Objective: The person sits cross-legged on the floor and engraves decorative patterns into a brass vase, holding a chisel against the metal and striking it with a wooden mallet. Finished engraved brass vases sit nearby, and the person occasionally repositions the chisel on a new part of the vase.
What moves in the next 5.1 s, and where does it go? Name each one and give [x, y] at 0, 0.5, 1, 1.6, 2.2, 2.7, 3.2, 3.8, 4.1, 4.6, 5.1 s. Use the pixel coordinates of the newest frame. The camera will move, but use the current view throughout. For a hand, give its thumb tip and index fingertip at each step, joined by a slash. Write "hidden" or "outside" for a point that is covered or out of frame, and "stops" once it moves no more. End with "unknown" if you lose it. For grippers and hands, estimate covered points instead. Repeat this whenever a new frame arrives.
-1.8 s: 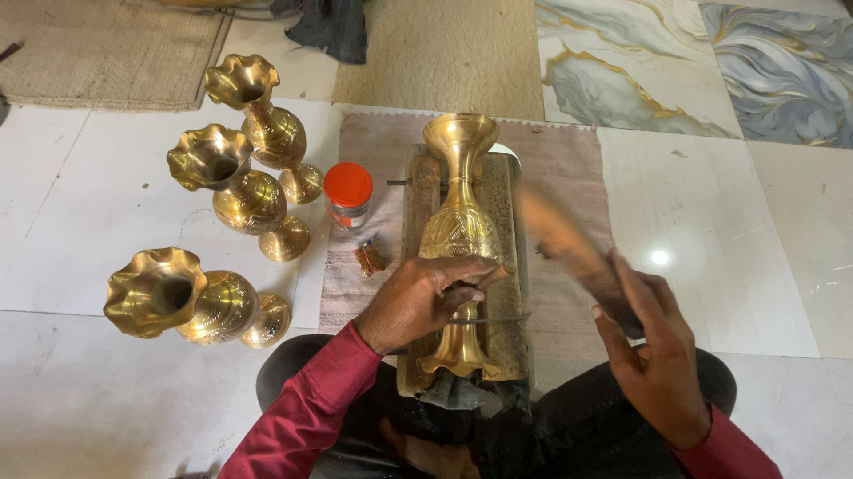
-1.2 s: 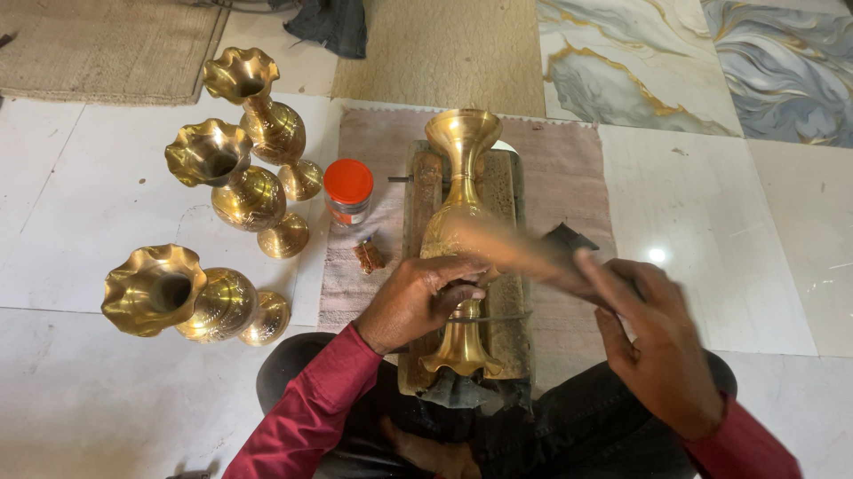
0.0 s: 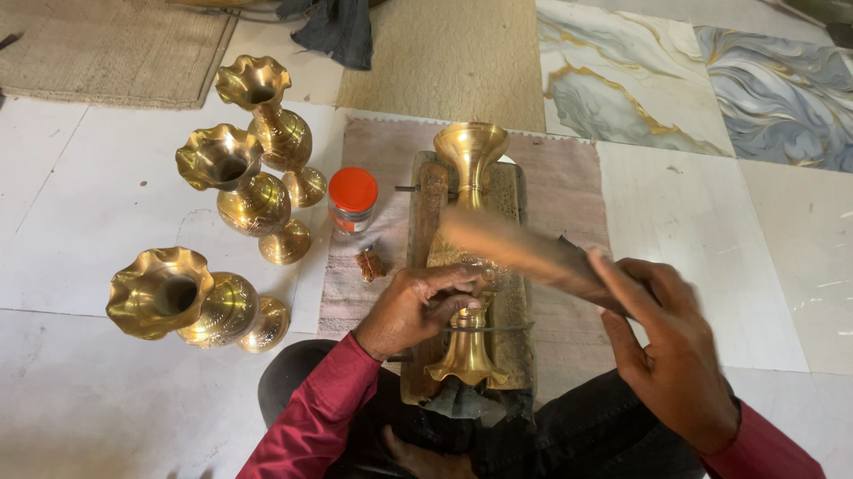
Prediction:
wooden mallet: [540, 257] [523, 259] [506, 265] [533, 279] [557, 307] [575, 419] [464, 427] [519, 339] [516, 339] [614, 290] [565, 289]
metal chisel: [469, 283] [461, 287] [436, 278] [406, 267] [521, 297] [390, 282] [420, 353] [459, 385] [421, 354] [418, 270] [442, 277]
left hand: [470, 306]/[483, 272] [457, 306]/[470, 279] [455, 311]/[463, 293] [419, 286]/[407, 255] [498, 309]/[546, 288] [405, 292]/[385, 240] [426, 364]/[418, 359] [431, 388]/[441, 373] [433, 371]/[425, 352] [433, 291]/[428, 288] [468, 293]/[479, 273]
right hand: [603, 310]/[601, 248] [599, 307]/[583, 244] [592, 294]/[556, 248] [579, 327]/[575, 270] [567, 358]/[580, 311] [534, 382]/[547, 364] [481, 377]/[491, 367] [496, 373]/[496, 370] [496, 377]/[497, 365] [585, 356]/[605, 323] [598, 347]/[618, 286]

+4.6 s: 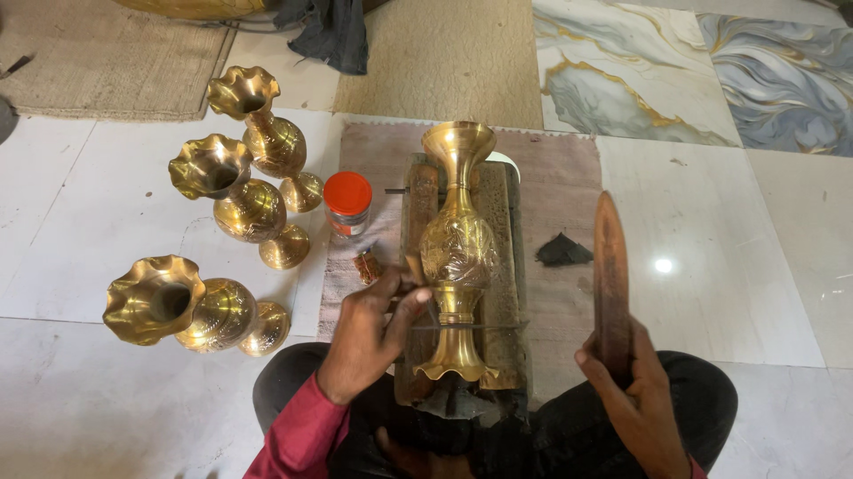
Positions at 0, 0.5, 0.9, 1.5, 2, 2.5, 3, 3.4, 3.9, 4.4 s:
wooden mallet: [612, 286] [559, 287] [545, 278] [523, 270] [496, 277] [503, 267] [510, 260] [511, 273] [460, 281] [473, 266]
metal chisel: [411, 271] [433, 278] [465, 285] [464, 291] [465, 289] [466, 288] [474, 287] [446, 288] hidden hidden
left hand: [426, 291]/[421, 289] [460, 292]/[470, 273] [462, 299]/[475, 269] [457, 302]/[469, 281] [455, 306]/[467, 287] [463, 303]/[476, 283] [460, 301]/[477, 278] [451, 296]/[457, 270] [441, 302]/[446, 282] [452, 298]/[457, 277]
right hand: [583, 354]/[604, 320] [593, 345]/[612, 282] [596, 335]/[600, 277] [583, 322]/[584, 270] [574, 333]/[559, 282] [577, 330]/[570, 282] [579, 334]/[569, 278] [582, 320]/[551, 266] [559, 320]/[534, 270] [559, 322]/[544, 267]

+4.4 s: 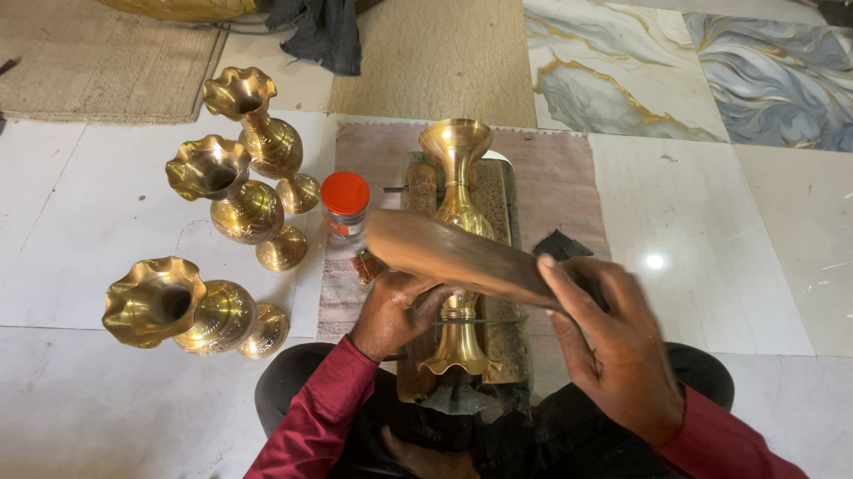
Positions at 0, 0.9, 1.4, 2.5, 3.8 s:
wooden mallet: [473, 262] [524, 272] [534, 274] [554, 288] [624, 271]
metal chisel: hidden [464, 271] [495, 279] [484, 285] [502, 284]
left hand: [451, 295]/[456, 274] [460, 294]/[470, 271] [477, 303]/[502, 269] [474, 309]/[499, 278] [488, 301]/[513, 267]
right hand: [559, 315]/[544, 261] [575, 326]/[565, 270] [584, 331]/[577, 275] [585, 336]/[608, 288] [586, 328]/[618, 278]

